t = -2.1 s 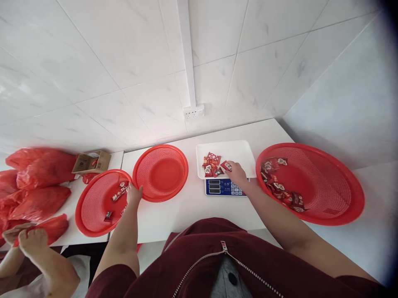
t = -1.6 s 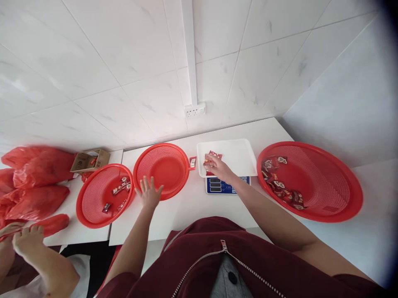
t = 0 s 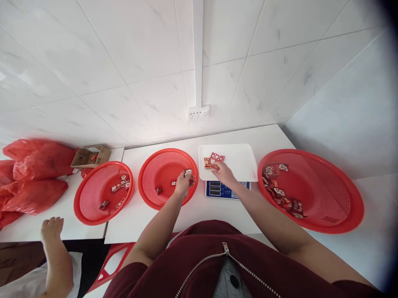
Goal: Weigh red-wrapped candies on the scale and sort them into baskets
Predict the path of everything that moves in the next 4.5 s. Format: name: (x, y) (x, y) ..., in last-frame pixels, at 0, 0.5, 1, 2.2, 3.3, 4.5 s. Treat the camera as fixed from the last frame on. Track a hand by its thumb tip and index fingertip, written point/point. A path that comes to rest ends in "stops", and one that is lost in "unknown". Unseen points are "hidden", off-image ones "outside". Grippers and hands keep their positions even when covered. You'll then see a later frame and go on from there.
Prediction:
red and white patterned candy: (218, 158) (218, 158) (214, 156) (171, 161) stops
orange and red candy: (209, 163) (209, 163) (209, 163) (209, 161) (168, 178) (168, 178)
left hand: (192, 171)/(192, 174) (189, 176)/(186, 173) (172, 176)/(175, 178) (186, 186)/(178, 179) (209, 181)/(206, 169) (239, 190)/(235, 176)
right hand: (212, 170)/(210, 165) (211, 171)/(210, 168) (206, 166)/(208, 156) (212, 165)/(207, 160) (261, 184)/(266, 171) unknown

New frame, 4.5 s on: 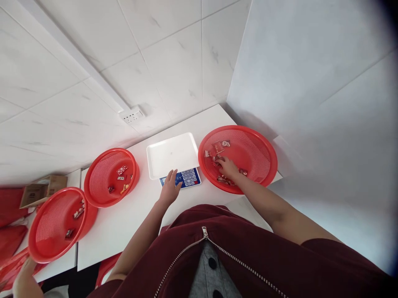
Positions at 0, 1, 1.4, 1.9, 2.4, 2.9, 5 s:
dark red candy packet: hidden (202, 158) (167, 161) (161, 161) stops
handful of red candies: hidden (216, 166) (196, 162) (175, 170) (162, 174) (148, 174) (144, 195)
left hand: (180, 182)/(177, 170) (203, 158)/(202, 158) (172, 160)/(175, 160) (171, 168)/(174, 166) (161, 174)/(161, 173) (152, 171)/(151, 169) (146, 193)/(147, 192)

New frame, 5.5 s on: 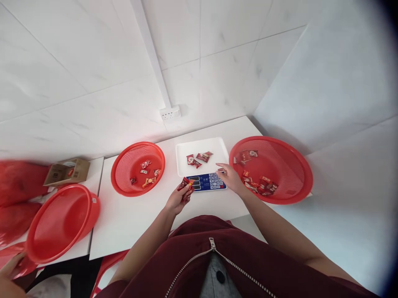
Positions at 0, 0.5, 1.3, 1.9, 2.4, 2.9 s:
handful of red candies: (186, 184) (198, 183) (215, 182) (210, 182) (210, 183) (218, 187)
bright orange-red candy: hidden hidden hidden (246, 164) (207, 163) (203, 161)
left hand: (191, 184)/(189, 185) (203, 184)/(199, 186) (220, 182)/(217, 183) (215, 182)/(212, 183) (213, 181)/(210, 183) (226, 185)/(220, 184)
right hand: (217, 170)/(216, 164) (256, 190)/(255, 178) (254, 175)/(252, 173) (248, 165)/(245, 164) (217, 156)/(214, 151) (216, 180)/(214, 179)

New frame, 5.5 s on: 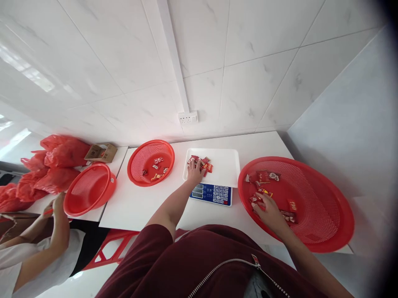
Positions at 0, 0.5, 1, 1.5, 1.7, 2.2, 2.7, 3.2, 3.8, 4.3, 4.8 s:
red plastic basket: (90, 190) (90, 190) (90, 190) (84, 192) (89, 209) (129, 214) (155, 171) stops
red plastic basket: (151, 162) (151, 162) (138, 163) (129, 166) (129, 166) (129, 166) (133, 158) (112, 174) stops
small dark red candy: hidden hidden hidden hidden hidden (192, 172) (192, 172) (192, 172) (192, 172) (191, 167) (175, 175)
left hand: (205, 169)/(199, 160) (180, 179)/(179, 177) (135, 178)/(137, 178) (110, 192)/(104, 185) (119, 194)/(112, 185) (128, 182)/(124, 175) (140, 181)/(135, 176) (135, 173)/(129, 175) (189, 172)/(190, 166) (188, 170)/(191, 162) (174, 195)/(176, 183)

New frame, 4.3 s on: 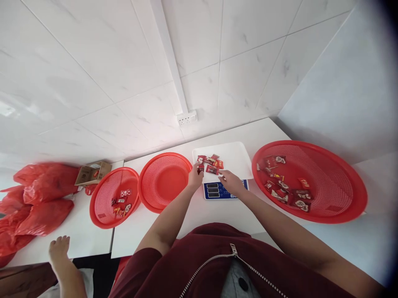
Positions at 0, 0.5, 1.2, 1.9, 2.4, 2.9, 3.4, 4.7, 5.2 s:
red plastic basket: (166, 182) (166, 182) (166, 182) (166, 182) (166, 182) (166, 182) (166, 182) (159, 172) (156, 169)
dark red candy packet: (201, 159) (201, 159) (201, 159) (201, 159) (201, 159) (207, 158) (201, 180) hidden hidden
bright orange-red candy: (219, 164) (219, 164) (214, 164) (155, 182) stops
small dark red candy: (200, 168) (185, 181) (185, 181) (185, 181) (185, 181) (185, 181) hidden hidden hidden
dark red candy packet: (212, 170) (214, 168) (164, 195) (164, 195) (164, 195) (164, 195) (164, 195) hidden hidden
left hand: (200, 172)/(200, 163) (192, 202)/(189, 188) (186, 203)/(189, 190) (186, 204)/(188, 190) (186, 205)/(188, 190) (189, 204)/(187, 189) (188, 174)/(189, 175) (175, 190)/(175, 184) (199, 180)/(196, 171)
right hand: (220, 176)/(216, 172) (218, 172)/(214, 167) (223, 167)/(220, 163) (216, 167)/(212, 167) (203, 166)/(201, 157) (209, 160)/(205, 159) (196, 176)/(195, 176) (236, 171)/(232, 167) (271, 194)/(275, 181)

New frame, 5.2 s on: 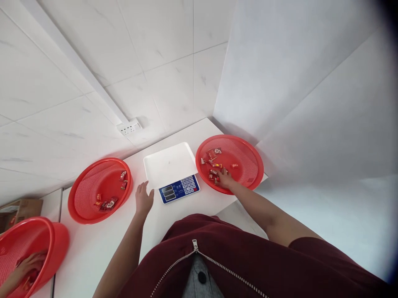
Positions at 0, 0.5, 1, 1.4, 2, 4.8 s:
dark red candy packet: hidden hidden (185, 173) (159, 175) stops
red candy with white label: hidden hidden hidden (180, 171) (171, 170) (171, 170)
dark red candy with white label: hidden hidden (199, 175) (191, 175) (183, 168) (182, 165)
left hand: (151, 189)/(148, 181) (183, 184)/(184, 180) (185, 170)/(189, 171) (161, 177)/(166, 179) (166, 209)/(170, 209) unknown

